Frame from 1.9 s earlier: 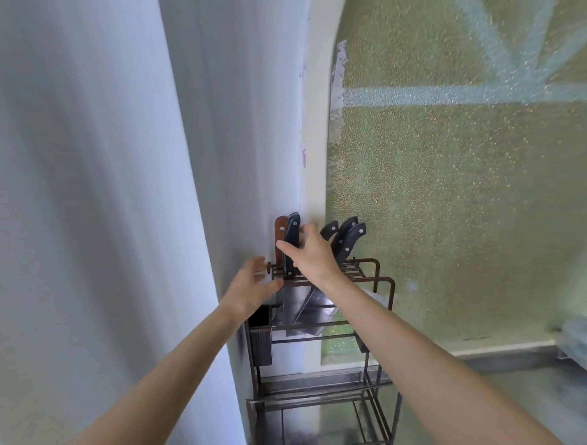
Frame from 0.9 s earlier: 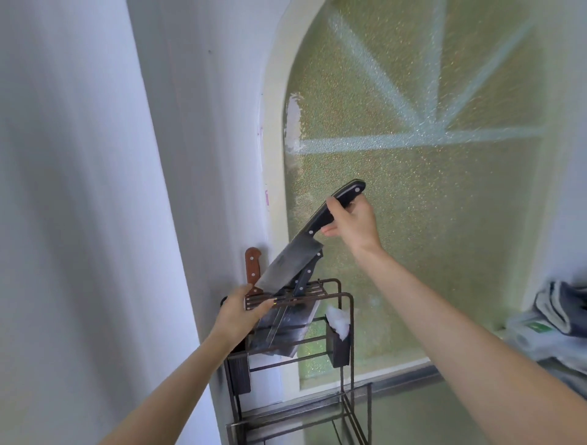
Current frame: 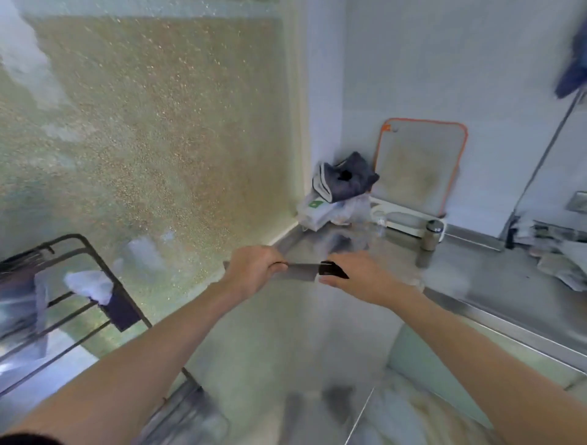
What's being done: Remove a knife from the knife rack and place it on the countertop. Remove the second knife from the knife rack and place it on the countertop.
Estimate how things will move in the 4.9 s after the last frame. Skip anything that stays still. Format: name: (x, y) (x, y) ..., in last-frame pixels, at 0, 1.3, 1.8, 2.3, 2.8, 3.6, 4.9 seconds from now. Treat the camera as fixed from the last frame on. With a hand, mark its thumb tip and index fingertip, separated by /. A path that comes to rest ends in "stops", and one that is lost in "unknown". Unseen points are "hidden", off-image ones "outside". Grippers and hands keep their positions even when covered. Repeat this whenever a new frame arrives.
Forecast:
black-handled pointed knife: (307, 272) (329, 254) stops
black-handled cleaver: outside outside outside outside outside outside (269, 213)
left hand: (286, 258)/(286, 262) (318, 286)/(301, 269) (319, 286)/(301, 270) (268, 253)/(257, 248) (81, 286)/(54, 279) outside (251, 202)/(258, 206)
right hand: (321, 275)/(329, 270) (333, 258)/(338, 254) (330, 259)/(334, 254) (286, 246)/(285, 237) (124, 260)/(113, 243) outside (286, 228)/(290, 223)

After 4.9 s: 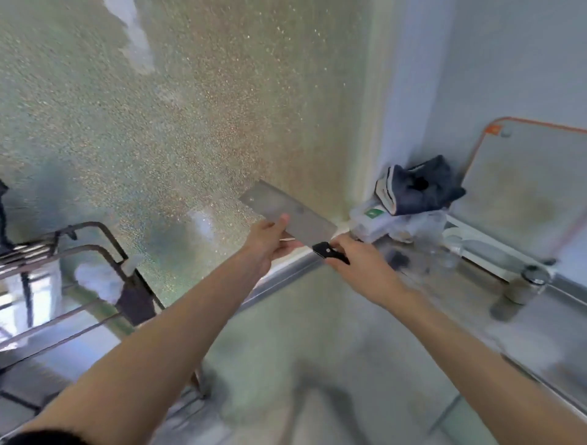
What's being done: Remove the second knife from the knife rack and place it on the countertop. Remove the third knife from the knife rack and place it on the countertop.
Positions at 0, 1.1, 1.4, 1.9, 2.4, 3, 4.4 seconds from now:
black-handled cleaver: (307, 233) (355, 285) (352, 284) (351, 285) (350, 278) stops
black-handled cleaver with yellow sticker: (9, 265) (9, 265) (9, 265) (9, 265) (9, 265) (9, 265) outside
left hand: (287, 215)/(294, 221) (342, 327)/(331, 300) (341, 327)/(330, 300) (341, 328)/(329, 300) (286, 280)/(271, 265) outside outside
right hand: (325, 257)/(332, 250) (362, 295)/(364, 294) (358, 293)/(360, 294) (357, 295)/(361, 294) (301, 268)/(304, 254) (33, 244)/(34, 218) outside

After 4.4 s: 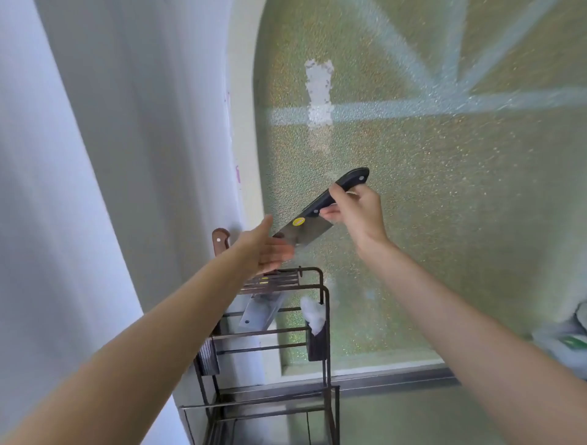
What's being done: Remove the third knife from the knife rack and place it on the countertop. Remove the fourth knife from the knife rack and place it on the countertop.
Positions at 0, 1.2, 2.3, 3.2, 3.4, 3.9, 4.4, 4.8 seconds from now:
black-handled cleaver with yellow sticker: (311, 218) (553, 428) (496, 430) stops
black-handled cleaver with yellow sticker: (267, 295) (267, 295) (267, 295) (267, 295) (267, 295) (267, 295) (270, 273) (284, 219)
left hand: (272, 215)/(286, 244) (518, 414)/(495, 394) outside/(450, 412) (421, 343)/(402, 321) (379, 304)/(363, 287) (254, 287)/(246, 270) (251, 296)/(243, 277) (261, 240)/(253, 218)
right hand: (330, 184)/(332, 191) outside outside (428, 347)/(430, 332) (392, 297)/(393, 285) (283, 248)/(294, 232) (276, 238)/(276, 243) (299, 176)/(299, 185)

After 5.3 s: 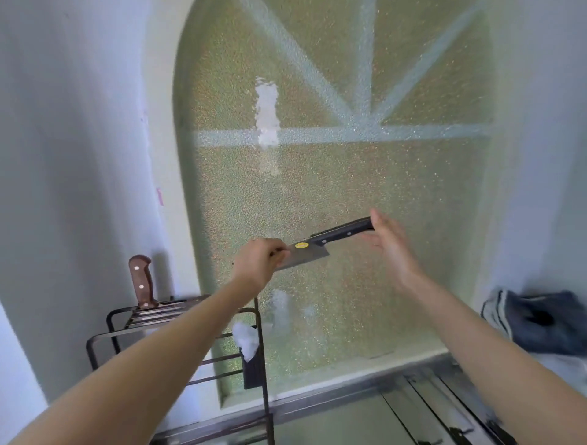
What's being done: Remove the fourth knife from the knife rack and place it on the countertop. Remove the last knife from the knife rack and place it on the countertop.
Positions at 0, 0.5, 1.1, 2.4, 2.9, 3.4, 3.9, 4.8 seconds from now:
black-handled cleaver with yellow sticker: (307, 248) (408, 333) outside outside stops
brown wooden-handled cleaver: (153, 314) (153, 314) (153, 314) (153, 314) (153, 314) (153, 314) (154, 301) (312, 259)
left hand: (284, 250)/(286, 254) (398, 321)/(397, 322) outside/(355, 435) outside/(345, 418) (283, 306)/(277, 281) (118, 318)/(108, 293) (126, 327)/(120, 304) (281, 259)/(291, 265)
right hand: (366, 211)/(360, 216) (442, 339)/(447, 353) outside outside/(385, 431) (311, 288)/(310, 270) (155, 290)/(167, 267) (141, 266)/(151, 268) (340, 246)/(329, 242)

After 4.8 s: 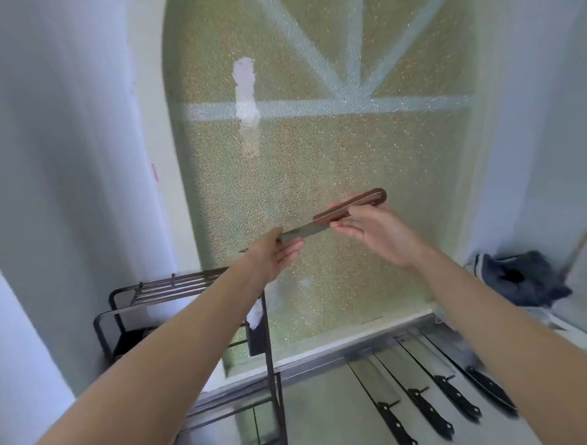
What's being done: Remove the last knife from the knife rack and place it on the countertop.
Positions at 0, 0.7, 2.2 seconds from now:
brown wooden-handled cleaver: (312, 228) (373, 364) (355, 417)
left hand: (282, 229)/(292, 235) (361, 351)/(359, 344) outside/(317, 415)
right hand: (342, 211)/(330, 208) (393, 389)/(397, 396) (358, 431)/(363, 428)

